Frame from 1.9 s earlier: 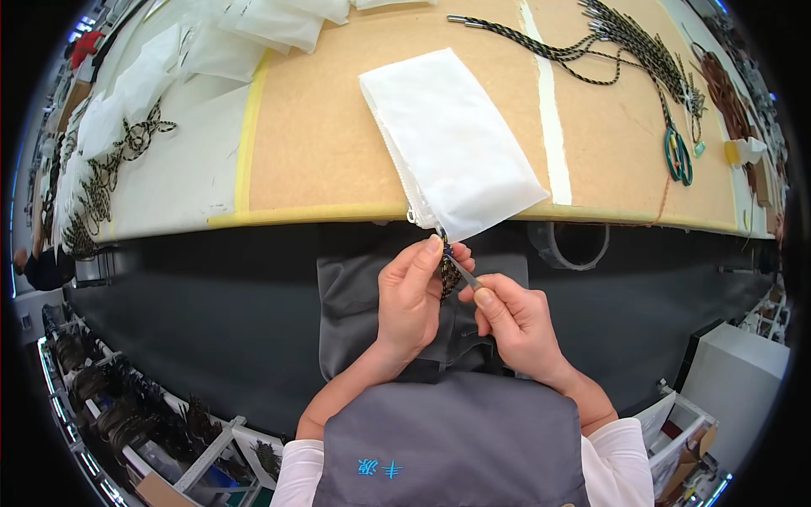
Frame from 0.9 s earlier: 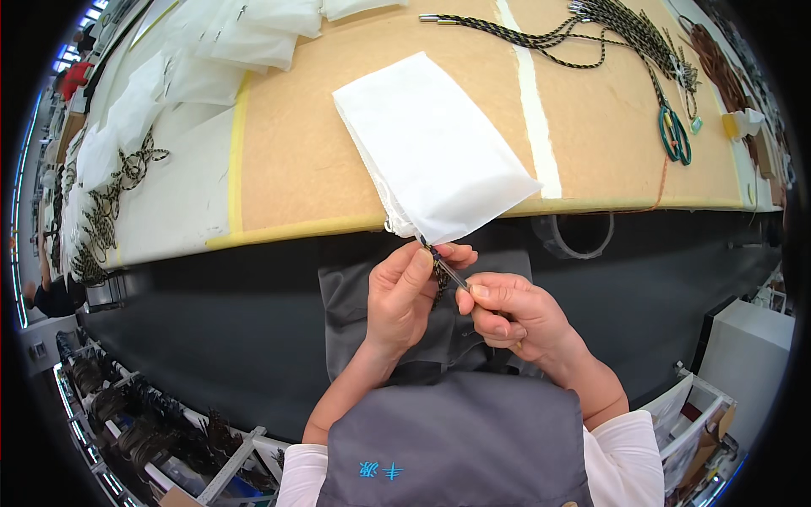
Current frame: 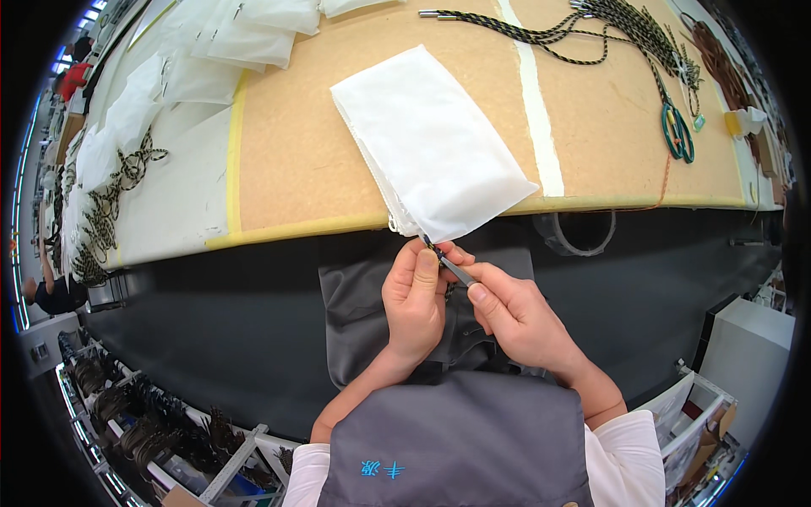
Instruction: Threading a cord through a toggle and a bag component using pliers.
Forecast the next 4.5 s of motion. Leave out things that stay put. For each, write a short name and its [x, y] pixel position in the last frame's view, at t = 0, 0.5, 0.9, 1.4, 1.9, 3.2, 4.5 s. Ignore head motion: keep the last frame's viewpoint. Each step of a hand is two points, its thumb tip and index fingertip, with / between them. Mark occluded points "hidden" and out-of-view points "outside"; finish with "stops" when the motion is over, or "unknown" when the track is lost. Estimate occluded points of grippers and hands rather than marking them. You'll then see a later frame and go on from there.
left hand: [421, 250]/[447, 252] [409, 252]/[433, 244] [409, 251]/[435, 246] [409, 252]/[436, 243] [406, 245]/[444, 239] [401, 243]/[435, 237] [404, 236]/[437, 236]
right hand: [474, 288]/[454, 277] [473, 293]/[451, 298] [470, 291]/[448, 298] [468, 282]/[451, 281] [467, 283]/[446, 290] [465, 288]/[456, 275] [459, 280]/[441, 291]

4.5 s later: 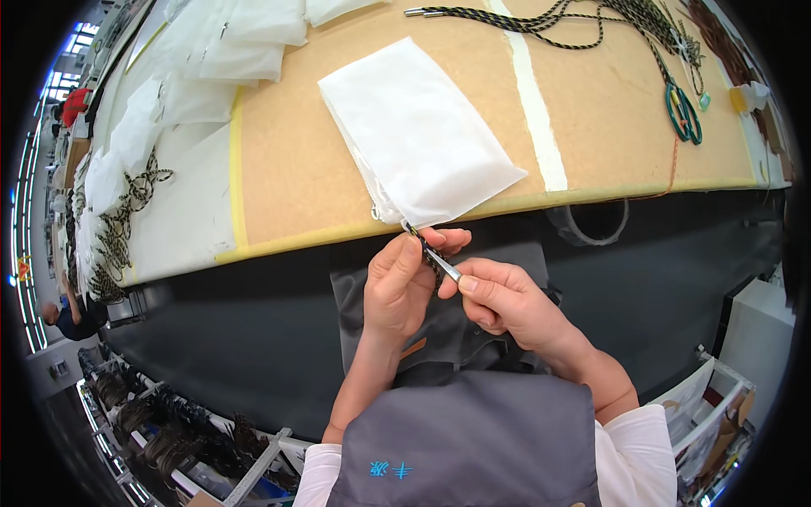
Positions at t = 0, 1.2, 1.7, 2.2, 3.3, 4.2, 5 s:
white zippered pouch: [416, 131] [418, 126] [415, 114] [416, 118] [407, 121] [406, 123] [410, 128]
black and yellow braided cord: [430, 256] [424, 253] [430, 247] [416, 223] [411, 225] [419, 242] [428, 253]
metal tweezers with yellow end: [451, 271] [446, 264] [449, 239] [441, 250] [430, 255] [424, 233] [467, 280]
left hand: [405, 241]/[438, 239] [387, 225]/[437, 212] [398, 216]/[436, 216] [398, 222]/[438, 224] [388, 220]/[431, 228] [382, 217]/[425, 219] [400, 234]/[442, 226]
right hand: [463, 283]/[445, 295] [463, 268]/[444, 289] [473, 253]/[462, 238] [452, 260]/[445, 266] [443, 267]/[433, 282] [442, 256]/[441, 250] [479, 293]/[462, 308]

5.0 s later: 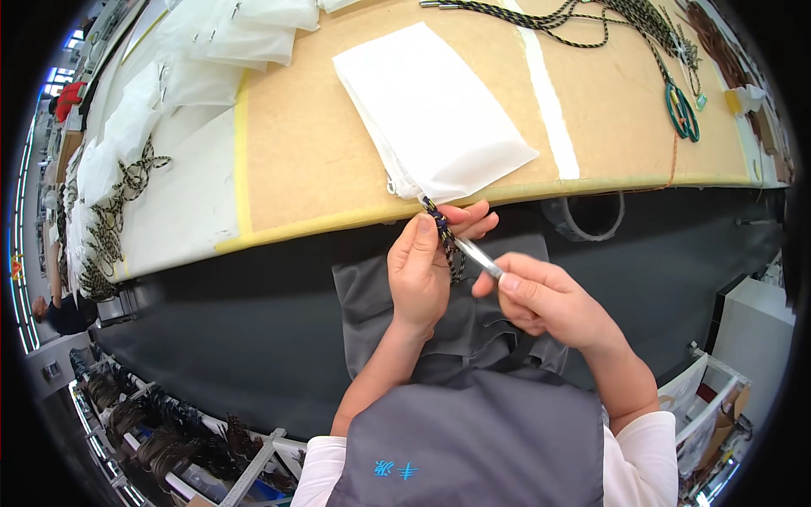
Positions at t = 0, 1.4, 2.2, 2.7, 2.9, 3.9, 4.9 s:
black and yellow braided cord: [447, 237] [435, 251] [438, 246] [437, 243] [439, 241] [436, 231] [448, 237]
metal tweezers with yellow end: [487, 264] [556, 136] [467, 253] [462, 255] [460, 254] [469, 258] [574, 125]
left hand: [418, 218]/[459, 211] [418, 246]/[456, 244] [405, 218]/[447, 213] [405, 217]/[446, 215] [408, 216]/[446, 214] [404, 213]/[444, 203] [450, 244]/[474, 229]
right hand: [499, 276]/[481, 292] [536, 149]/[541, 138] [474, 260]/[456, 276] [470, 258]/[453, 275] [471, 255]/[455, 274] [478, 262]/[465, 284] [564, 149]/[567, 123]

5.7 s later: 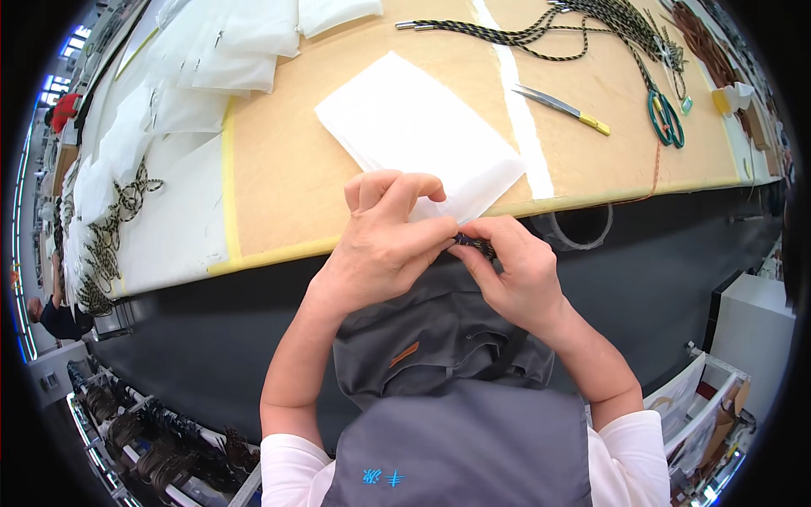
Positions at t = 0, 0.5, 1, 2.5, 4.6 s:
white zippered pouch: [421, 133] [413, 136] [405, 136] [115, 246] [115, 246]
black and yellow braided cord: [474, 243] [456, 253] [445, 237] hidden hidden
white zippered pouch: [340, 13] [340, 13] [340, 13] [340, 13] [353, 143]
left hand: [439, 242]/[446, 234] [428, 247]/[441, 238] [422, 269]/[420, 251] [197, 83]/[194, 91] [461, 180]/[462, 157]
right hand: [464, 244]/[469, 229] [451, 265]/[451, 252] [449, 143]/[481, 113] [417, 200]/[397, 190] unknown

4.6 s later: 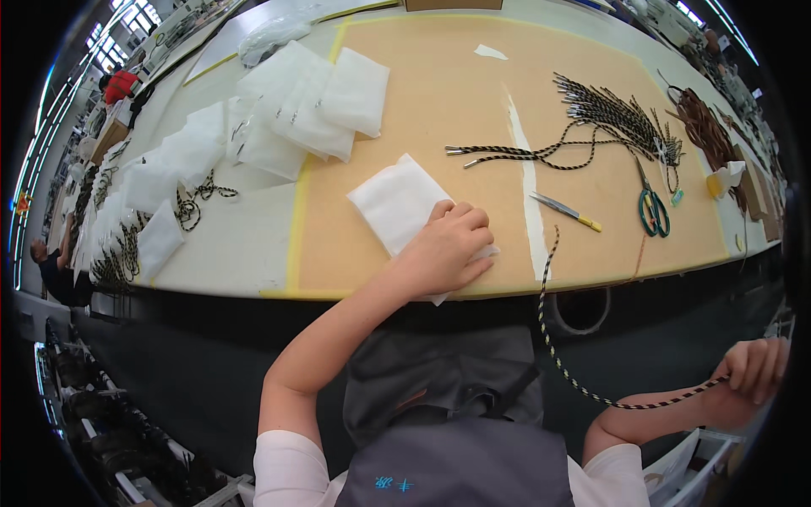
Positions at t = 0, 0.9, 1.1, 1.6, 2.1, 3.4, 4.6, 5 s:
white zippered pouch: [412, 218] [422, 239] [423, 239] [421, 237] [424, 240] [428, 244] [434, 203] [435, 200]
black and yellow braided cord: [585, 390] [532, 335] [531, 337] [531, 340] [512, 328] [441, 346] [433, 315] [431, 330]
left hand: [487, 258]/[490, 242] [517, 259]/[505, 256] [519, 258]/[507, 256] [518, 258]/[506, 256] [519, 251]/[509, 253] [416, 339]/[414, 315] [430, 351]/[448, 342] [430, 349]/[438, 337]
right hand: [763, 382]/[754, 382] [462, 331]/[456, 331] [461, 325]/[456, 321] [450, 328]/[437, 336] [466, 317]/[448, 330] [442, 366]/[437, 370] [455, 337]/[449, 327] [518, 318]/[521, 315]

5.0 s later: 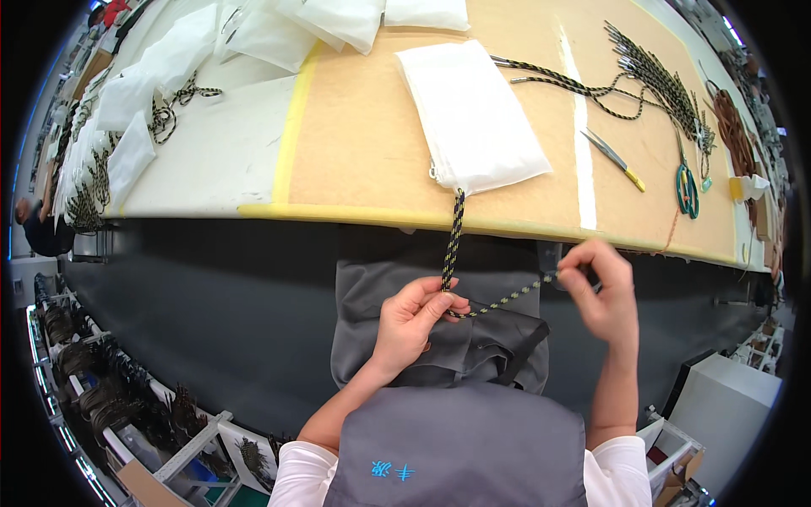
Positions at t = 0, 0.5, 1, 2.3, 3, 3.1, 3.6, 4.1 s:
white zippered pouch: [471, 114] [469, 117] [469, 118] [470, 128] [467, 132] [468, 132] [471, 130] [468, 137]
black and yellow braided cord: [450, 273] [458, 273] [460, 263] [454, 258] [453, 268] [452, 267] [452, 263] [458, 232]
left hand: [444, 295]/[454, 281] [449, 302]/[458, 291] [435, 293]/[448, 294] [442, 322]/[451, 319] [431, 318]/[441, 310] [430, 317]/[439, 308] [437, 328]/[443, 312] [457, 251]/[463, 249]
right hand: [557, 272]/[561, 269] [505, 253]/[502, 250] [456, 287]/[463, 299] [451, 275]/[451, 279] [445, 285]/[455, 299] [443, 288]/[453, 300] [442, 289]/[456, 299] [459, 287]/[468, 290]

